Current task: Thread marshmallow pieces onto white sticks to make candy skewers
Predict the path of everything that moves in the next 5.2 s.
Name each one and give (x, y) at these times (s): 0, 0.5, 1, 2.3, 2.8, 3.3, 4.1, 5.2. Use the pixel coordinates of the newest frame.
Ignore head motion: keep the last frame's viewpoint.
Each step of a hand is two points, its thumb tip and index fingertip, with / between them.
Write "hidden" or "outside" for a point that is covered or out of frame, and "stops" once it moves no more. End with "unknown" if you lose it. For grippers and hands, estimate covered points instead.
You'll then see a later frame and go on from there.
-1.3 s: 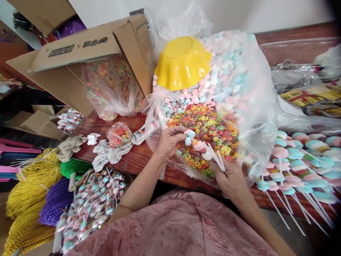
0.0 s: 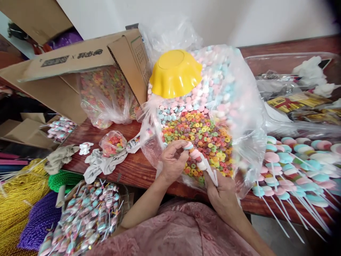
bunch of white sticks: (211, 173) (212, 172) (198, 172) (206, 169) (236, 177) (279, 187) (233, 165) (223, 173)
blue and white marshmallow skewer: hidden hidden hidden hidden hidden hidden (220, 157) (202, 164)
small pastel marshmallow: (188, 146) (189, 147) (196, 147) (193, 144) hidden hidden hidden hidden
left hand: (188, 150)/(189, 145) (189, 151)/(188, 147) (193, 146)/(194, 143) (194, 133)/(197, 144) (205, 153)/(205, 145) (178, 156)/(180, 156) (178, 121)/(178, 122) (192, 159)/(187, 144)
right hand: (207, 176)/(198, 170) (206, 176)/(197, 169) (202, 178)/(194, 177) (205, 174)/(200, 180) unknown

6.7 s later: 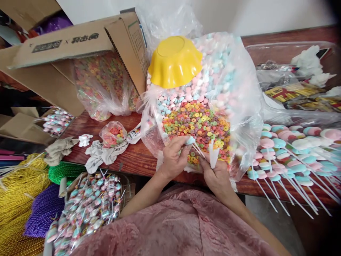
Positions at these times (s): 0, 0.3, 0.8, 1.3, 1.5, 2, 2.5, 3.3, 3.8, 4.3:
bunch of white sticks: (214, 156) (214, 155) (239, 144) (218, 149) (212, 151) (212, 153) (207, 146) (220, 148) (218, 152) (220, 153)
blue and white marshmallow skewer: (198, 150) (198, 150) (217, 143) (202, 147) (199, 148) (200, 149) (198, 144) (210, 147) (208, 150) (208, 150)
blue marshmallow: (190, 140) (192, 143) (216, 142) (201, 147) (199, 148) (200, 150) (198, 144) (210, 147) (208, 150) (208, 150)
orange candy ring: hidden hidden hidden hidden hidden hidden (188, 135) (196, 138) (197, 136) (201, 142)
left hand: (189, 146)/(191, 137) (195, 149)/(196, 141) (172, 130)/(172, 128) (169, 131)/(173, 131) (169, 132)/(175, 131) (172, 131)/(175, 135) (186, 136)/(189, 134) (194, 139)/(197, 139) (198, 140)/(198, 136) (203, 140)/(200, 137)
right hand: (198, 159)/(190, 156) (194, 159)/(190, 162) (211, 150)/(212, 162) (201, 154)/(205, 168) (199, 156)/(204, 168) (201, 158)/(205, 169) (200, 152)/(204, 163) (210, 155)/(215, 168) (210, 158)/(215, 172) (208, 157)/(212, 170)

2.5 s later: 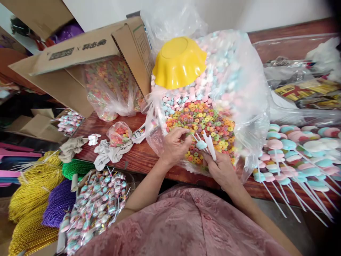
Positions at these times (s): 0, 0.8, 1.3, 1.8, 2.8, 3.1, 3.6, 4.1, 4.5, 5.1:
bunch of white sticks: (210, 147) (224, 149) (222, 153) (224, 154) (242, 150) (242, 150) (233, 153) (214, 157) (213, 160) (209, 158)
blue and white marshmallow skewer: (201, 145) (213, 148) (212, 150) (211, 150) (220, 140) (219, 141) (212, 143) (201, 148) stops
blue marshmallow: (201, 145) (213, 148) (212, 150) (211, 151) (220, 140) (219, 142) (212, 144) (201, 149) (201, 152) hidden
white and blue marshmallow: hidden hidden hidden hidden hidden hidden (177, 115) (189, 134) (189, 136) (191, 139)
orange candy ring: (191, 135) (199, 138) (200, 137) (204, 143) (218, 136) (217, 137) (209, 139) (198, 145) (197, 147) hidden
left hand: (189, 136)/(192, 134) (197, 139)/(200, 139) (201, 140)/(201, 136) (206, 140)/(203, 138) (162, 111)/(166, 111) (165, 111)/(168, 112) (178, 116)/(177, 111) (192, 140)/(188, 131) (191, 140)/(188, 131) (189, 142)/(195, 139)
right hand: (203, 153)/(208, 164) (214, 156)/(219, 170) (214, 159)/(219, 173) (211, 158)/(216, 172) (219, 149)/(219, 160) (218, 151)/(220, 164) (213, 154)/(217, 168) (209, 162)/(204, 167) (209, 164)/(205, 169) (209, 163)/(199, 162)

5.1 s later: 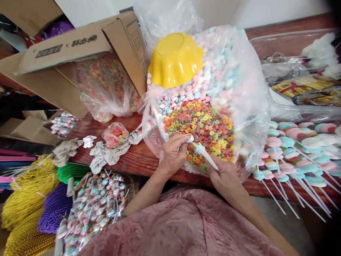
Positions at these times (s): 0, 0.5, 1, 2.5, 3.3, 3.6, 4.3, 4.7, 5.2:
bunch of white sticks: (208, 157) (205, 153) (210, 156) (219, 157) (226, 147) (222, 146) (223, 151) (221, 152) (227, 152)
blue and white marshmallow skewer: (198, 149) (196, 145) (202, 148) (208, 150) (216, 143) (215, 144) (211, 147) stops
blue marshmallow: hidden hidden hidden (210, 153) (218, 146) (216, 147) (213, 150) stops
white and blue marshmallow: (190, 139) (188, 135) (198, 141) (205, 145) (213, 137) (211, 138) (207, 141) stops
yellow candy ring: hidden hidden hidden (172, 120) (208, 131) (205, 132) (200, 130) (200, 131) (205, 141)
left hand: (187, 142)/(193, 139) (190, 141)/(190, 132) (200, 149)/(200, 140) (170, 126)/(176, 119) (206, 135)/(211, 133) (206, 134)/(208, 131) (205, 134)/(200, 128) (202, 136)/(200, 129) (203, 140)/(203, 130)
right hand: (208, 163)/(198, 162) (205, 158)/(195, 155) (208, 161)/(199, 162) (213, 162)/(216, 171) (219, 153)/(221, 164) (218, 153)/(218, 162) (215, 157)/(214, 165) (216, 158)/(214, 165) (214, 158)/(217, 170)

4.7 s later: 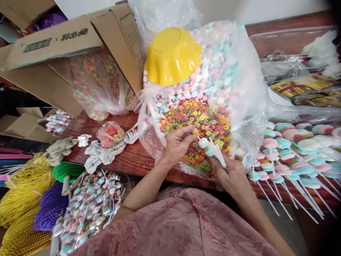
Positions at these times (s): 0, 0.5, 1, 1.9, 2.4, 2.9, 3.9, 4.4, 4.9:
bunch of white sticks: (217, 153) (223, 153) (225, 162) (229, 157) (224, 164) (211, 155) (208, 162) stops
blue and white marshmallow skewer: (207, 149) (209, 149) (205, 152) (213, 145) (211, 151) (202, 146) (200, 152) stops
blue marshmallow: (209, 151) (211, 152) (208, 153) (216, 149) (214, 154) (206, 149) (204, 155) stops
white and blue marshmallow: (204, 143) (204, 144) (202, 146) (210, 142) (207, 147) (198, 142) (195, 148) stops
yellow candy ring: (196, 132) (200, 142) (196, 142) (206, 138) (202, 142) (193, 140) (191, 145) stops
left hand: (198, 137)/(196, 129) (199, 141)/(199, 130) (200, 143)/(200, 139) (162, 101)/(162, 102) (160, 109)/(164, 108) (190, 139)/(188, 133) (185, 140)/(183, 135) (184, 138)/(180, 134) (185, 138)/(184, 134)
right hand: (211, 158)/(210, 166) (210, 158)/(213, 171) (207, 163)/(214, 177) (216, 158)/(220, 170) (216, 164)/(221, 177) (208, 158)/(207, 165) (206, 165)/(206, 173) (205, 164)/(203, 170) (203, 163)/(204, 171)

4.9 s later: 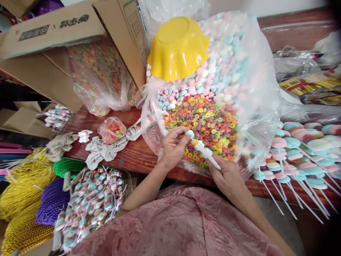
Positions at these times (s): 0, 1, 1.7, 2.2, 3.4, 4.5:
bunch of white sticks: (212, 160) (211, 159) (196, 155) (214, 158) (300, 198) (244, 160)
blue and white marshmallow skewer: (204, 150) (203, 150) (194, 145) (198, 150) hidden hidden
blue marshmallow: (207, 153) (207, 153) (197, 148) (198, 153) hidden hidden
white and blue marshmallow: (199, 146) (199, 146) (190, 141) (193, 144) hidden hidden
left hand: (191, 136)/(190, 132) (192, 146)/(199, 147) (183, 124)/(187, 127) (187, 124)/(192, 139) (175, 136)/(176, 134) (169, 108)/(172, 106)
right hand: (208, 162)/(209, 169) (209, 164)/(210, 173) (199, 158)/(200, 167) (199, 161)/(199, 170) (252, 173)/(239, 163) (221, 159)/(211, 160)

